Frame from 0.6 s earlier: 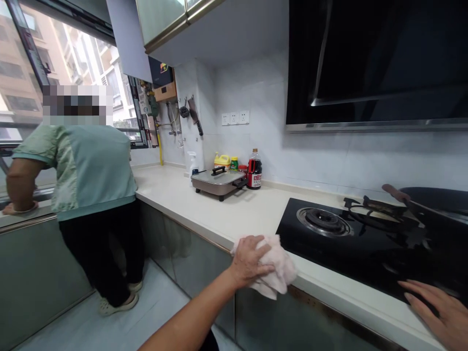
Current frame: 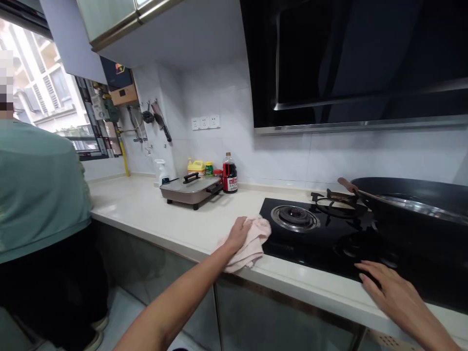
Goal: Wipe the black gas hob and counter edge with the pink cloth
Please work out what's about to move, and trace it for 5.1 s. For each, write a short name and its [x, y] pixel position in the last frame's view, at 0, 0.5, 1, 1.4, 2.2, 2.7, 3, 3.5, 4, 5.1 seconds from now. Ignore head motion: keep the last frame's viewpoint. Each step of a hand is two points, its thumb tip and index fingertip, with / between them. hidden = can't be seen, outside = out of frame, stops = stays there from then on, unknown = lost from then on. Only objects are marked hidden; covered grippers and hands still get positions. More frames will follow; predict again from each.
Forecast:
pink cloth: [246, 243] [293, 257] [258, 232] [249, 251] [297, 257] [302, 286] [228, 265] [224, 263] [327, 298] [268, 271]
left hand: [249, 222]/[251, 225] [319, 253]/[311, 240] [272, 226]/[266, 217] [261, 249]/[259, 234] [335, 259]/[307, 229] [328, 320]/[323, 278] [234, 279]/[238, 246] [229, 277]/[233, 249] [338, 306]/[349, 286] [240, 234]/[239, 232]
right hand: [362, 277]/[355, 267] [362, 278]/[355, 269] [364, 279]/[356, 268] [363, 278]/[355, 267] [363, 276]/[356, 267] [369, 278]/[357, 268] [367, 276]/[356, 266] [366, 275]/[355, 265] [365, 273]/[353, 265] [256, 287]/[259, 257]

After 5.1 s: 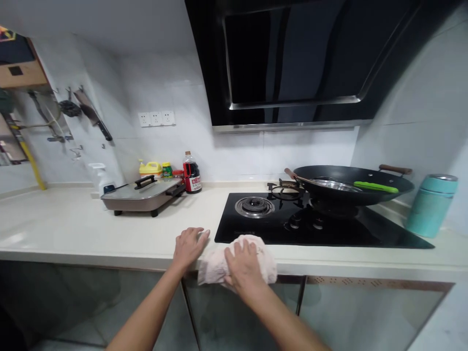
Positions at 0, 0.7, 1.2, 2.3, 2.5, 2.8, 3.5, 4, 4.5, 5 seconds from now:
pink cloth: [235, 261] [344, 265] [269, 266] [391, 245] [372, 240] [358, 238] [349, 244] [311, 247] [307, 244] [311, 247]
right hand: [226, 280]/[226, 251] [351, 274]/[344, 249] [260, 272]/[267, 248] [394, 227]/[398, 222] [361, 226]/[374, 219] [346, 227]/[347, 223] [325, 233]/[327, 230] [300, 214]/[299, 216] [291, 204]/[292, 214] [298, 235]/[301, 224]

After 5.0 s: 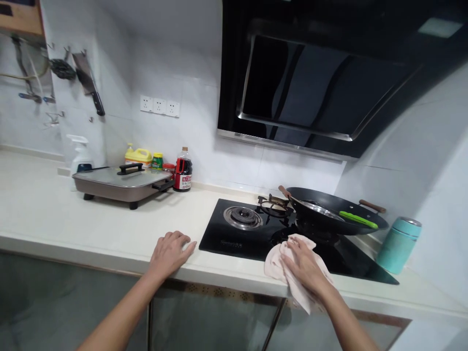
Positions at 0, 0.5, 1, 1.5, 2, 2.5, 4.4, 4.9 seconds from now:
pink cloth: [294, 267] [258, 263] [265, 228] [287, 229] [265, 226] [253, 239] [276, 228] [223, 238]
right hand: [284, 253]/[287, 242] [255, 258]/[250, 243] [265, 228]/[264, 220] [290, 229]/[286, 228] [261, 228]/[263, 222] [243, 246]/[244, 235] [256, 221]/[259, 223] [203, 244]/[206, 231]

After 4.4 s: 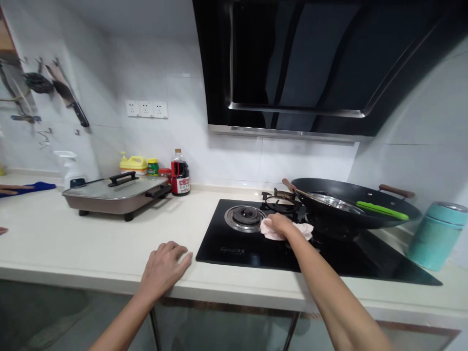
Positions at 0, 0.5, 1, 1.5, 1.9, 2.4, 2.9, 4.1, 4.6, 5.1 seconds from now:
pink cloth: [284, 228] [222, 246] [267, 249] [223, 262] [340, 275] [241, 268] [244, 272] [141, 295] [180, 295] [274, 304]
left hand: [189, 253]/[187, 257] [187, 253]/[185, 258] [188, 253]/[187, 256] [181, 247]/[181, 252] [185, 251]/[183, 254] [184, 249]/[184, 251] [248, 276]/[245, 254] [122, 316]/[146, 270] [181, 318]/[184, 273] [279, 321]/[278, 285]
right hand: [260, 222]/[264, 223] [200, 256]/[204, 241] [251, 244]/[252, 234] [209, 278]/[211, 262] [327, 278]/[322, 263] [221, 285]/[225, 266] [323, 251]/[317, 248] [331, 267]/[330, 263] stops

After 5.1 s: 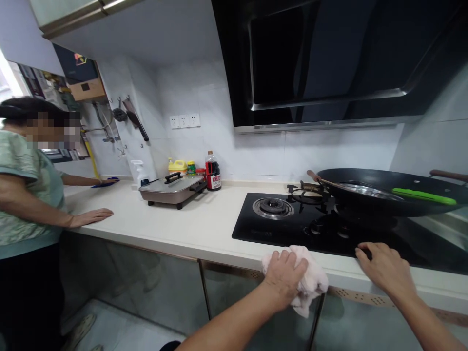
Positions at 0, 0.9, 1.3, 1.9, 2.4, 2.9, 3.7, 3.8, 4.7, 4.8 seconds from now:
pink cloth: [300, 275] [244, 264] [291, 277] [289, 265] [341, 286] [432, 302] [423, 264] [433, 268] [376, 255] [377, 261]
left hand: [305, 289]/[303, 261] [258, 270]/[260, 250] [309, 276]/[309, 260] [254, 234]/[257, 233] [256, 235]/[253, 233] [259, 237]/[256, 233] stops
right hand: [358, 248]/[359, 247] [358, 247]/[357, 246] [350, 250]/[343, 244] [261, 271]/[269, 247] [334, 268]/[332, 252] [411, 247]/[412, 255] [430, 226]/[449, 231] [439, 228]/[453, 238] [358, 233]/[358, 234] [357, 240]/[359, 241]

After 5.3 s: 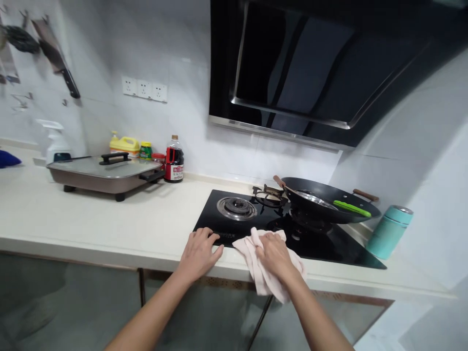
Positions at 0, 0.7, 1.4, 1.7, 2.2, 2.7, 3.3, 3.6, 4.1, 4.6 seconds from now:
pink cloth: [268, 260] [230, 267] [371, 285] [325, 278] [334, 280] [346, 281] [316, 277] [252, 269] [252, 273] [267, 271]
left hand: [220, 244]/[220, 238] [213, 229]/[213, 234] [221, 234]/[217, 237] [223, 236]/[218, 238] [222, 237]/[217, 238] [223, 238]/[218, 238] [222, 239]/[218, 239] [221, 237]/[219, 234] [262, 291]/[266, 268] [296, 288]/[298, 272]
right hand: [262, 243]/[261, 240] [217, 278]/[221, 256] [376, 267]/[375, 266] [329, 272]/[338, 267] [345, 280]/[349, 268] [349, 280]/[367, 278] [316, 264]/[317, 258] [250, 257]/[253, 253] [313, 246]/[307, 243] [304, 249]/[304, 247]

